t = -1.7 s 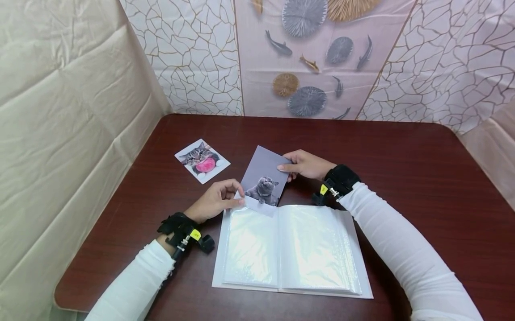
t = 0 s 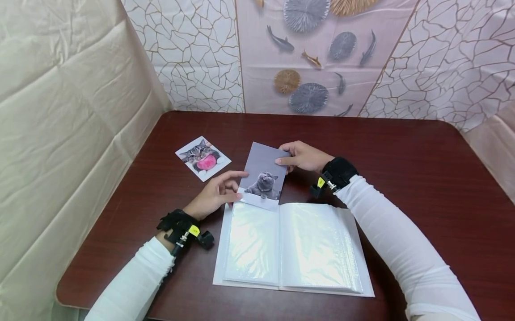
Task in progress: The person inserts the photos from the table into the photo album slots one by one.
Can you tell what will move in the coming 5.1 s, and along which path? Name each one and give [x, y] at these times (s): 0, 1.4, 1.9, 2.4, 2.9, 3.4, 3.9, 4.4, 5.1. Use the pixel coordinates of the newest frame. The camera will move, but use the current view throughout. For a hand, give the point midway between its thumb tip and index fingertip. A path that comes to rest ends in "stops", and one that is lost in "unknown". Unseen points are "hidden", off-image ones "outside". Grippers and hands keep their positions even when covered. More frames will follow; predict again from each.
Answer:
gray cat photo: [263, 176] [261, 178] [259, 180] [258, 183] [258, 186] [258, 186] [258, 189] [257, 189] [257, 194]
right hand: [281, 163] [270, 155] [268, 158] [267, 160] [266, 163] [266, 163] [265, 164] [266, 165] [264, 168]

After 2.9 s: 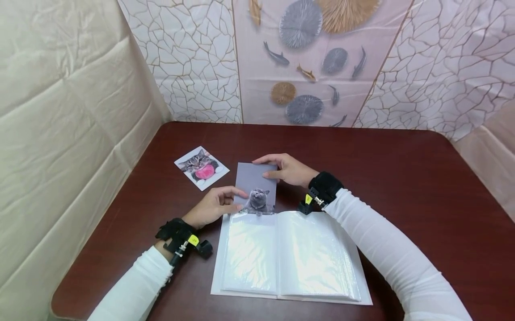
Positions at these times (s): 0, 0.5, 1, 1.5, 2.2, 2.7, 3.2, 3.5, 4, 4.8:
gray cat photo: [256, 193] [256, 193] [255, 196] [255, 196] [254, 201] [254, 204] [254, 206] [255, 207] [254, 211] [254, 215]
left hand: [250, 201] [250, 201] [250, 201] [251, 201] [251, 201] [250, 200] [251, 197] [249, 191] stops
right hand: [263, 170] [263, 170] [262, 172] [263, 173] [262, 176] [262, 178] [261, 179] [261, 180] [261, 183] [261, 186]

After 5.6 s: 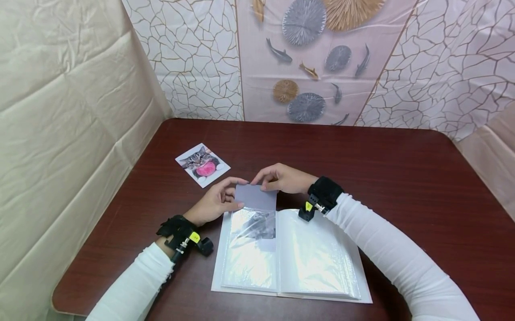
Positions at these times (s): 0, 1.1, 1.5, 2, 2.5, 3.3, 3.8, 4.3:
gray cat photo: [255, 217] [253, 225] [254, 229] [253, 234] [253, 239] [252, 243] [251, 246] [251, 247]
left hand: [250, 193] [250, 197] [251, 199] stops
right hand: [262, 187] [261, 194] [261, 197] [261, 199] [261, 199] [261, 199] [261, 203] [267, 207]

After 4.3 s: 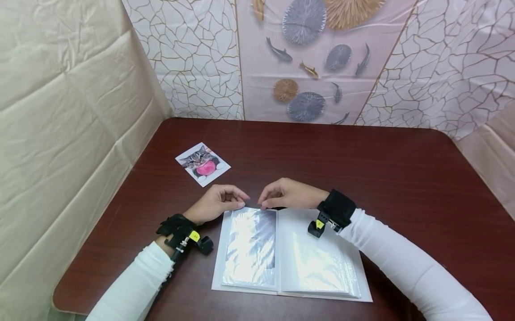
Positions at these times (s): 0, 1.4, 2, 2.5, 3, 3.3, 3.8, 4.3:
photo of tabby cat with pink heart: [203, 164] [203, 164] [203, 164] [205, 164] [206, 162] [206, 161] [206, 160] [221, 156]
left hand: [251, 201] [243, 186] [208, 155] [198, 154] [198, 157] [197, 156] [198, 151] [215, 151]
right hand: [267, 206] [315, 213] [327, 210] [326, 211] [325, 215] [324, 216] stops

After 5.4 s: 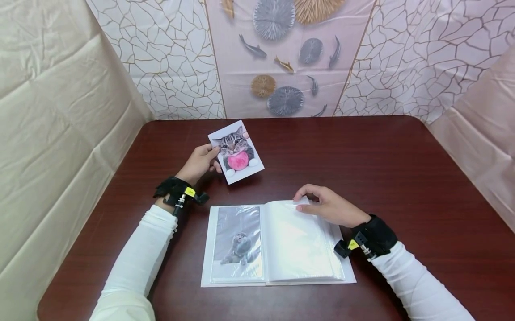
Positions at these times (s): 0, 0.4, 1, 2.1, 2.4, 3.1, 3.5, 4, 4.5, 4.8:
photo of tabby cat with pink heart: [236, 152] [243, 156] [260, 160] [271, 168] [272, 169] [270, 166] [273, 169] [276, 168] stops
left hand: [227, 149] [234, 154] [248, 158] [260, 165] [262, 166] [259, 164] [263, 165] [264, 166] stops
right hand: [300, 205] [302, 203] [302, 200] [303, 196] [303, 196] [303, 196] [303, 196] [304, 192] stops

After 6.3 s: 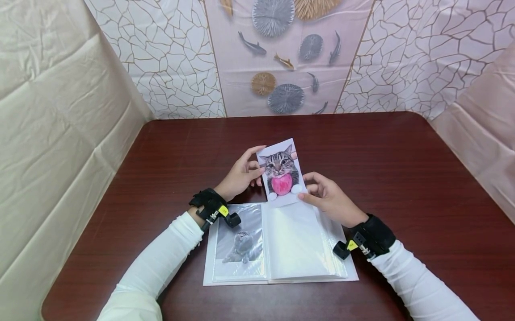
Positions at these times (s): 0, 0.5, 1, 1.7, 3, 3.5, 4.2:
photo of tabby cat with pink heart: [281, 173] [282, 176] [282, 176] [283, 180] [285, 186] [286, 190] [287, 195]
left hand: [270, 157] [271, 160] [273, 161] [274, 164] [277, 167] [279, 169] [280, 173]

